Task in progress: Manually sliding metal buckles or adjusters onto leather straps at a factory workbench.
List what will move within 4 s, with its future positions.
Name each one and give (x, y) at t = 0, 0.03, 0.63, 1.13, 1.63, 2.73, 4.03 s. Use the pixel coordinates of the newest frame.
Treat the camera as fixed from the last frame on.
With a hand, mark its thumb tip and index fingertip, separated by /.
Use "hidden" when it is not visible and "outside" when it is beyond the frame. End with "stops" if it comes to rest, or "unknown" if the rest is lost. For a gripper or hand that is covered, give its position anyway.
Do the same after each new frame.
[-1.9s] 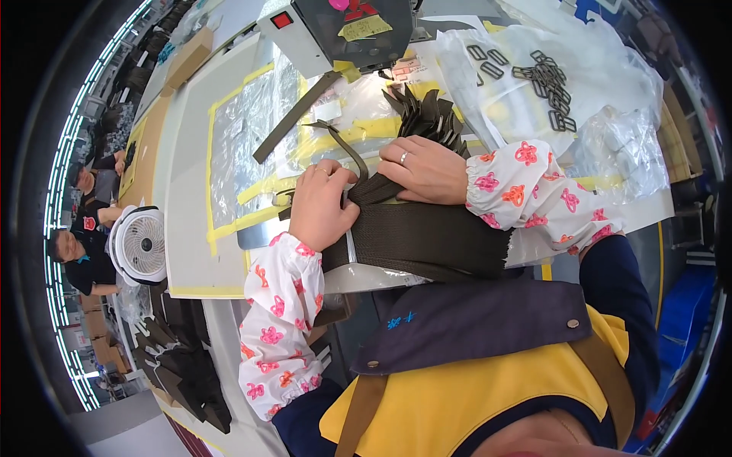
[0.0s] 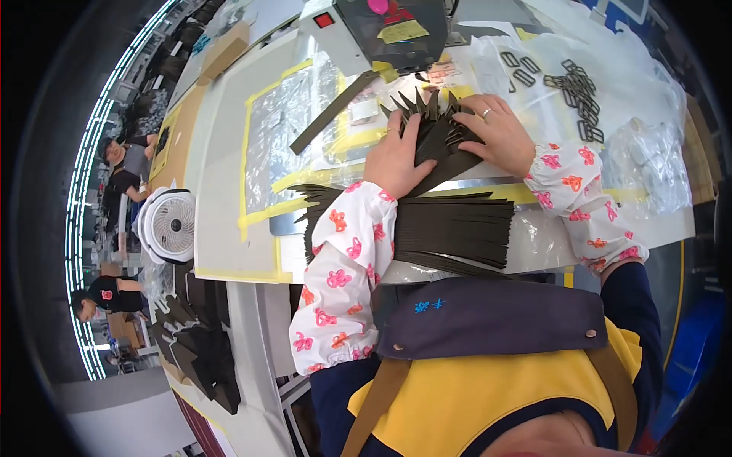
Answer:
tied bundle of dark olive straps: (403, 208) (403, 208) (387, 204) (393, 197) (379, 206) (391, 187) (385, 187)
metal slider buckle: (523, 77) (523, 77) (523, 77) (523, 77) (523, 77) (511, 75) (476, 144)
left hand: (428, 169)/(413, 119) (428, 171)/(415, 122) (385, 154)/(372, 126) (386, 161)/(376, 141) (410, 184)/(403, 183) (466, 183)/(462, 177) (442, 141)/(450, 142)
right hand: (465, 152)/(455, 122) (467, 146)/(457, 118) (483, 193)/(475, 158) (480, 180)/(473, 168) (460, 184)/(470, 175) (519, 81)/(522, 75) (480, 138)/(475, 131)

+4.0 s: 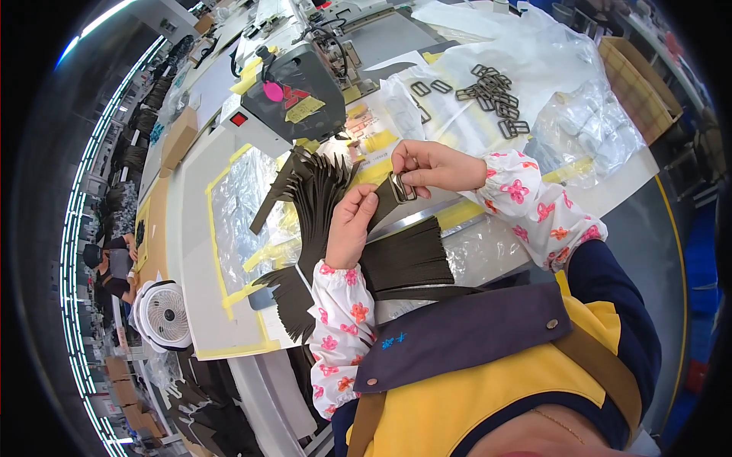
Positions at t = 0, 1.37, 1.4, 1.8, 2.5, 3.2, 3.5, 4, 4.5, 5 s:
metal slider buckle: (401, 187) (366, 198) (361, 194) (368, 183) (368, 183) hidden hidden hidden hidden hidden
metal slider buckle: hidden hidden hidden hidden (417, 119) (376, 186) (378, 182) (363, 208) (364, 220) (362, 220)
left hand: (373, 194)/(381, 192) (366, 207)/(363, 199) (360, 202)/(354, 192) (406, 224)/(402, 219) (383, 199)/(378, 196) (361, 197)/(361, 192) (351, 197)/(352, 192) (364, 207)/(357, 202) (359, 219)/(354, 222) (365, 219)/(358, 207)
right hand: (404, 181)/(397, 176) (385, 167)/(385, 164) (389, 151)/(389, 149) (413, 118)/(416, 109) (426, 121)/(420, 115) (380, 184)/(377, 190) (381, 170)/(377, 177) (369, 206)/(367, 203) (370, 221)/(376, 215) (374, 222)/(375, 220)

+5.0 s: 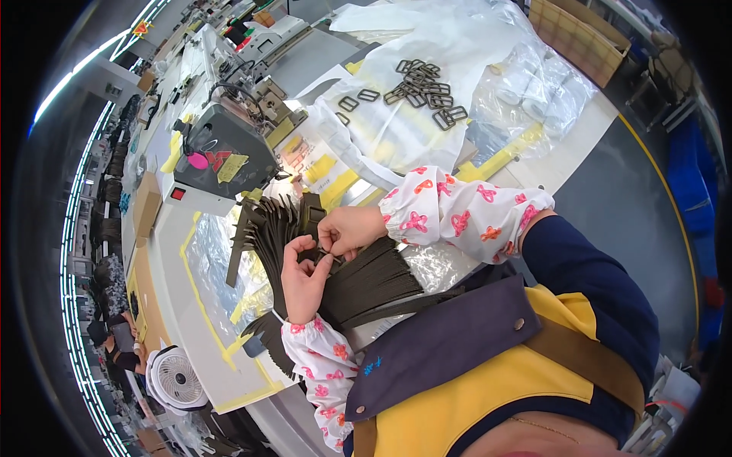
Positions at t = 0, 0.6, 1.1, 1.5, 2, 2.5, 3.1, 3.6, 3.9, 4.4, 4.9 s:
tied bundle of dark olive straps: (307, 281) (308, 280) (300, 290) (293, 291) (297, 289) (307, 281) (308, 281) (301, 287) (296, 293) stops
metal slider buckle: (320, 254) (321, 225) hidden hidden hidden hidden hidden hidden hidden hidden hidden
metal slider buckle: (441, 120) (442, 120) (372, 184) (332, 237) (325, 251) (340, 242) (327, 226) hidden hidden hidden hidden
metal slider buckle: (456, 113) (456, 113) (456, 113) (456, 113) (456, 113) (456, 113) (452, 111) (351, 208) (344, 210) (361, 238) (326, 251)
left hand: (322, 252)/(314, 242) (354, 252)/(352, 246) (329, 240)/(327, 234) (323, 242)/(322, 234) (323, 259)/(316, 259) (340, 250)/(333, 239) (366, 246)/(365, 246) (334, 231)/(333, 230) (315, 237)/(315, 235) (338, 243)/(341, 237) (327, 252)/(320, 248)
right hand: (332, 253)/(333, 250) (441, 116)/(445, 104) (378, 176)/(378, 175) (342, 229)/(338, 231) (332, 245)/(335, 243) (350, 219)/(350, 213) (454, 108)/(455, 104) (359, 198)/(357, 201) (348, 201)/(351, 200) (354, 233)/(351, 235) (333, 247)/(333, 244)

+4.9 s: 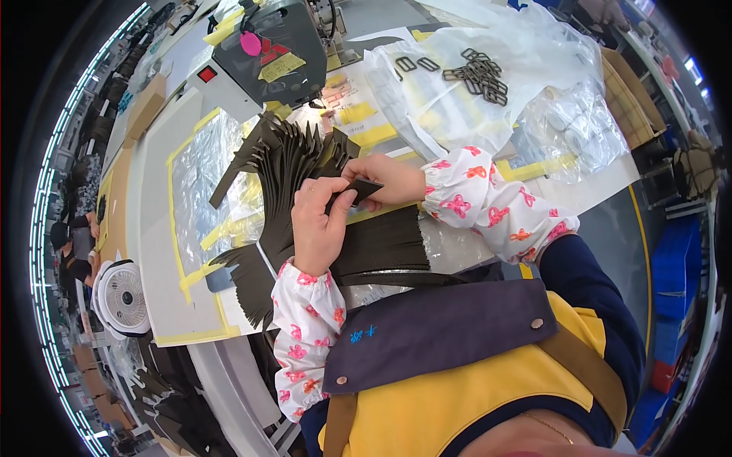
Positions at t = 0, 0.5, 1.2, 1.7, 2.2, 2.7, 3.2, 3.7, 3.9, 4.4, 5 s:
metal slider buckle: (347, 192) (337, 202) (354, 168) (354, 168) hidden hidden hidden hidden hidden hidden hidden
metal slider buckle: hidden hidden (475, 85) (486, 95) (361, 167) (358, 189) (340, 193) (351, 200) (351, 181) hidden hidden
left hand: (349, 193)/(341, 186) (328, 198)/(324, 201) (360, 196)/(357, 181) (376, 207)/(375, 204) (346, 187)/(346, 182) (343, 187)/(343, 179) (338, 205)/(333, 204) (350, 201)/(343, 196) (353, 187)/(347, 173) (406, 149)/(417, 138) (380, 163)/(382, 161)
right hand: (349, 191)/(349, 190) (345, 202)/(351, 200) (474, 95)/(478, 87) (488, 91)/(485, 95) (373, 163)/(368, 167) (364, 185)/(359, 184) (349, 193)/(351, 193) (361, 189)/(360, 185) (395, 145)/(393, 138) (440, 135)/(436, 132) (461, 102)/(458, 92)

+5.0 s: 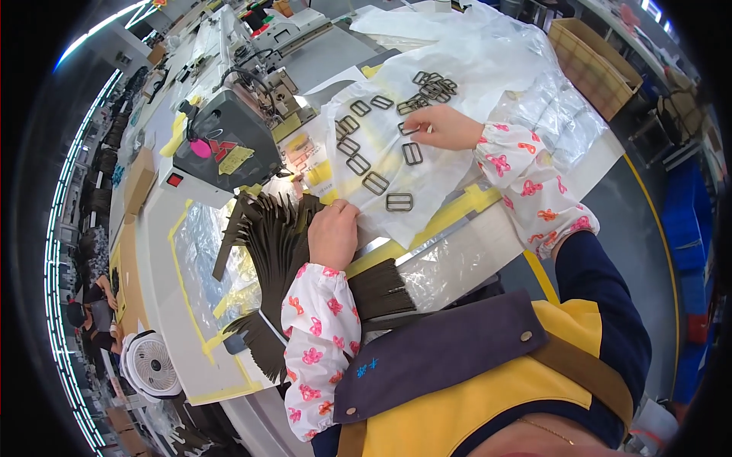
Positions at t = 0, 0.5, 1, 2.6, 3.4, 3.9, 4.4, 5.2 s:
metal slider buckle: (412, 153) (408, 152) (384, 192) (335, 260) (337, 241) hidden hidden hidden
metal slider buckle: (399, 202) (399, 202) (399, 202) (399, 202) (389, 187) (356, 237) (356, 222) (323, 264)
white plastic bag: (409, 143) (396, 145) (397, 151) stops
left hand: (352, 217)/(355, 214) (340, 219)/(342, 213) (366, 272)/(362, 261) (334, 267)/(327, 256) (371, 272)/(366, 266) (326, 254)/(325, 248) (327, 254)/(327, 247) (329, 265)/(322, 253)
right hand: (419, 134)/(413, 124) (403, 157)/(413, 140) (383, 183)/(381, 190) (340, 239)/(338, 234) (399, 185)/(398, 177) (368, 224)/(356, 224) (371, 216)/(357, 214) (334, 256)/(329, 254)

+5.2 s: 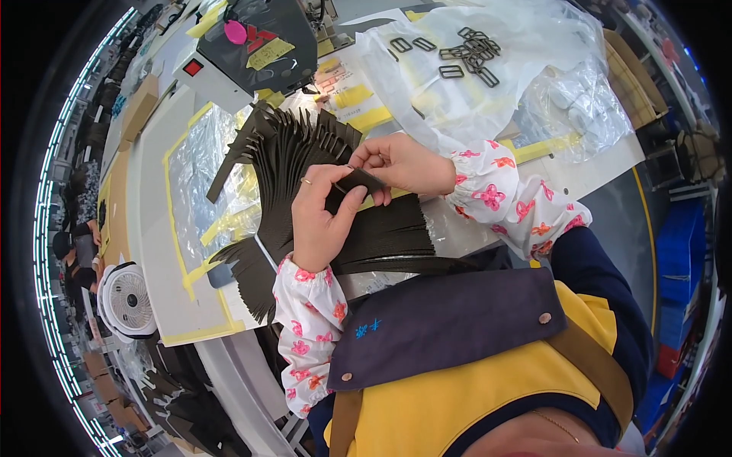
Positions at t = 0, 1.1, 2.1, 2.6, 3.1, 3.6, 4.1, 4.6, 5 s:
metal slider buckle: (347, 183) (343, 193) (331, 146) (354, 155) hidden hidden hidden hidden hidden
metal slider buckle: (488, 78) (488, 78) (481, 72) (478, 70) (369, 146) (346, 197) (340, 189) (343, 200) (349, 207)
left hand: (354, 185)/(347, 171) (336, 194)/(331, 192) (335, 164)/(324, 156) (391, 203)/(386, 197) (341, 168)/(342, 166) (328, 166)/(337, 165) (333, 200)/(327, 197) (334, 204)/(327, 202) (341, 202)/(340, 192)
right hand: (358, 178)/(351, 177) (353, 196)/(349, 194) (446, 80)/(451, 72) (475, 68)/(480, 65) (381, 151)/(376, 152) (352, 187)/(350, 172) (343, 185)/(345, 181) (347, 200)/(348, 195) (351, 203)/(351, 199)

